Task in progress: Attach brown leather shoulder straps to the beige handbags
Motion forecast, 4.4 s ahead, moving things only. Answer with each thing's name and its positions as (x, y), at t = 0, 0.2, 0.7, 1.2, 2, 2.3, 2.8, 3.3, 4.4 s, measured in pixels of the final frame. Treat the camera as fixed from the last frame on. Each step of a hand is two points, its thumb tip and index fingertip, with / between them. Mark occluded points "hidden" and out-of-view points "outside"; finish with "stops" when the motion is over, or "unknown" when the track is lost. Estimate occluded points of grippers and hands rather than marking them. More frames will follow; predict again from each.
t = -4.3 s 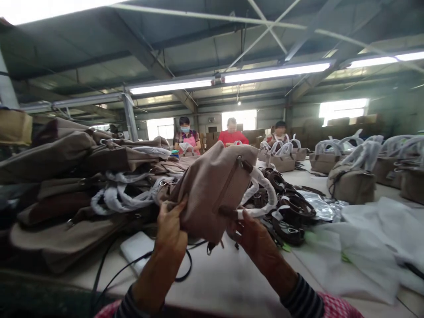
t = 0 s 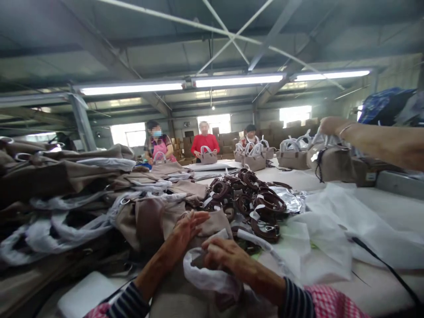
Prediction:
beige handbag with wrapped handles: (195, 261) (187, 267) (205, 310) (206, 277) (208, 292) (205, 302) (197, 288) (181, 298) (177, 315)
left hand: (193, 210)/(207, 215) (225, 224)/(223, 223) (223, 223)/(219, 218) (211, 203)/(211, 210) (209, 203)/(207, 205) (239, 249)/(239, 245) (242, 283)/(232, 276) (203, 255)/(196, 265) unknown
right hand: (208, 248)/(201, 252) (190, 297)/(191, 273) (199, 285)/(197, 285) (218, 216)/(212, 216) (256, 295)/(260, 316) (249, 295)/(257, 314) (240, 263)/(235, 260) (245, 232)/(240, 238) (212, 237)/(210, 236)

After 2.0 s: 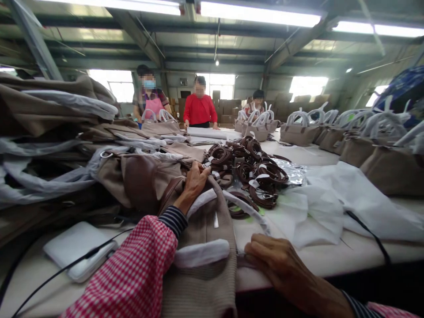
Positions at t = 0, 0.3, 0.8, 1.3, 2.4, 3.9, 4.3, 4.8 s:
beige handbag with wrapped handles: (202, 247) (201, 259) (192, 246) (176, 255) (172, 262) (199, 267) (194, 273) (193, 265)
left hand: (207, 168)/(205, 170) (239, 216)/(239, 211) (239, 245)/(229, 238) (200, 218)/(192, 225) unknown
right hand: (251, 254)/(253, 270) (246, 255)/(250, 269) (238, 227)/(233, 224) (243, 199)/(237, 204) (208, 200)/(206, 200) (214, 201)/(213, 199) (216, 206)/(213, 202) (215, 199)/(213, 202)

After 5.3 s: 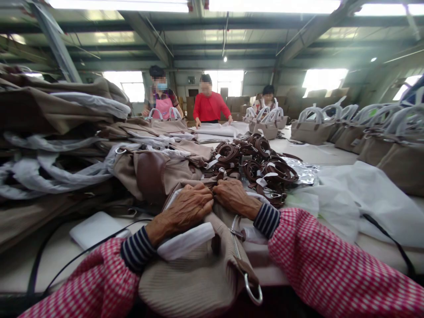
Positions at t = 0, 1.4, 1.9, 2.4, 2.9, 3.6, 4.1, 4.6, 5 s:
beige handbag with wrapped handles: (195, 256) (200, 262) (206, 254) (197, 268) (196, 262) (201, 264) (197, 266) (200, 266) (202, 265)
left hand: (212, 205)/(207, 209) (217, 210)/(212, 214) (218, 213)/(215, 220) (217, 212)/(214, 217) (221, 216)/(215, 223) stops
right hand: (215, 195)/(218, 197) (227, 214)/(228, 221) (224, 216)/(224, 222) (225, 218)/(225, 225) (261, 211)/(260, 216) (257, 218)/(259, 223) (224, 202)/(228, 208) (218, 205)/(223, 207) (218, 203)/(216, 201)

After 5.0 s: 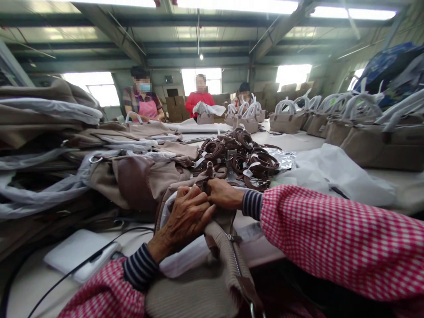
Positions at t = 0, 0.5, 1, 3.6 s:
beige handbag with wrapped handles: (199, 261) (198, 261) (201, 263) (206, 247)
left hand: (214, 208)/(209, 216) (212, 203)/(206, 216) (211, 200)/(204, 214) (203, 187)/(205, 191)
right hand: (209, 199)/(207, 197) (215, 202)/(210, 206) (222, 218)/(222, 217) (269, 178)/(269, 182)

